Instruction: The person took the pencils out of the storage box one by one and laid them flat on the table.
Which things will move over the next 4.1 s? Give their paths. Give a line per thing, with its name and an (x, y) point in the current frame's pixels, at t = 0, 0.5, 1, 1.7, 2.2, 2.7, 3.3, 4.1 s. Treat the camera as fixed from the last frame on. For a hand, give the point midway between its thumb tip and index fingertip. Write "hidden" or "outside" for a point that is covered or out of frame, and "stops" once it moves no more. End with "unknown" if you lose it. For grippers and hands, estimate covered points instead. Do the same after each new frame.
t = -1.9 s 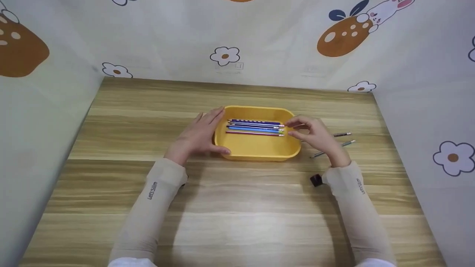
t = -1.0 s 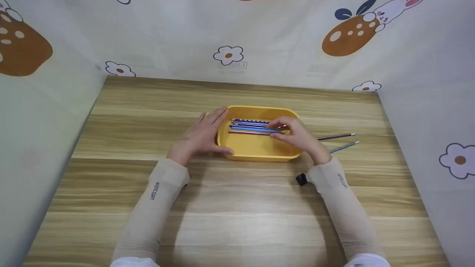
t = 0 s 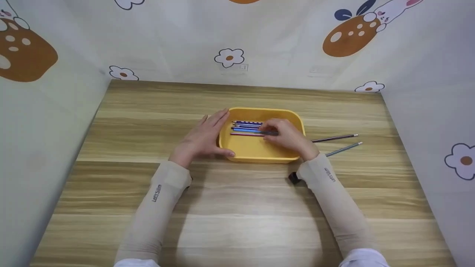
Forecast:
red striped pencil: (259, 135) (259, 135) (259, 135) (260, 137) (259, 136) (258, 133) (258, 126) (272, 123)
right hand: (259, 137) (258, 137) (259, 138) (260, 140) (259, 139) (260, 136) (262, 131) (278, 129)

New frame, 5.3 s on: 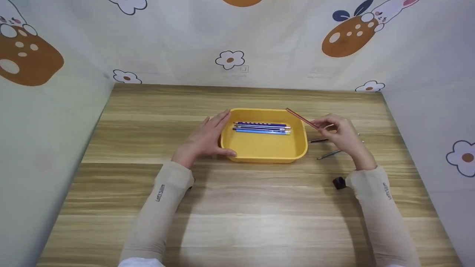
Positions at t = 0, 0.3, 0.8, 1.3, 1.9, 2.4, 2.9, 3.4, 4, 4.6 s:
red striped pencil: (308, 122) (315, 123) (324, 122) (331, 122) (328, 129) stops
right hand: (313, 128) (320, 129) (329, 128) (337, 128) (328, 131) (328, 130) (330, 129) (327, 127) (326, 127) (321, 128)

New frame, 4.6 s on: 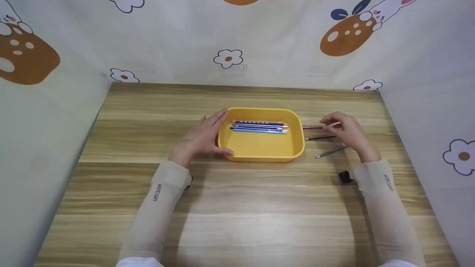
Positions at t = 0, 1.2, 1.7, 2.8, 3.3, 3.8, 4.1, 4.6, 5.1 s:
right hand: (319, 127) (293, 134) (281, 136) (259, 139) (260, 136) (262, 138) (261, 138) (259, 139) (265, 135)

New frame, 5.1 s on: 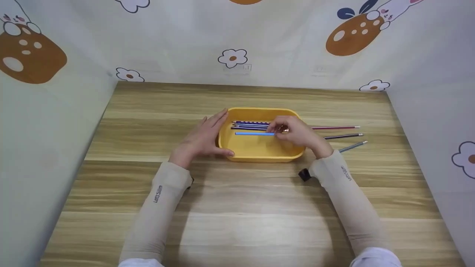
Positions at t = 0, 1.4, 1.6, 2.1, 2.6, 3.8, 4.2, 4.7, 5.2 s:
light blue pencil: (263, 134) (297, 126) (303, 126) (316, 124) (325, 124) (330, 117) (326, 120) stops
right hand: (269, 136) (303, 130) (308, 129) (321, 128) (329, 127) (334, 119) (329, 121) stops

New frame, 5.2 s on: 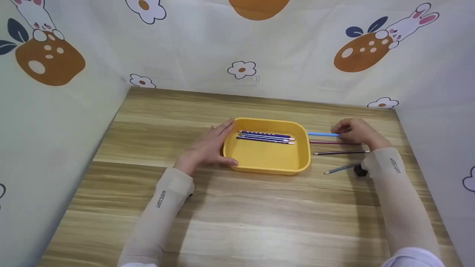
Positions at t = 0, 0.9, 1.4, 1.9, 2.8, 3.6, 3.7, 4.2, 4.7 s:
right hand: (332, 136) (328, 133) (327, 136) (322, 139) (298, 143) (278, 144) (276, 144) (273, 142) (271, 144)

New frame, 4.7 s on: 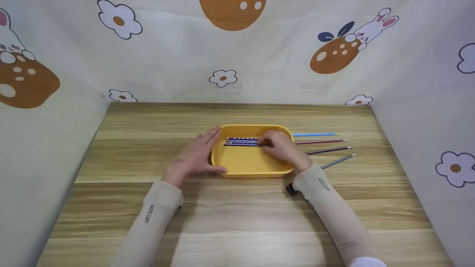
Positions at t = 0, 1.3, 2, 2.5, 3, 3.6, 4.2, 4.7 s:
dark blue pencil: (253, 145) (249, 148) (255, 141) (269, 142) (288, 140) (315, 133) (331, 136) (324, 132)
right hand: (258, 148) (258, 151) (264, 146) (277, 148) (297, 146) (324, 142) (341, 145) (335, 137)

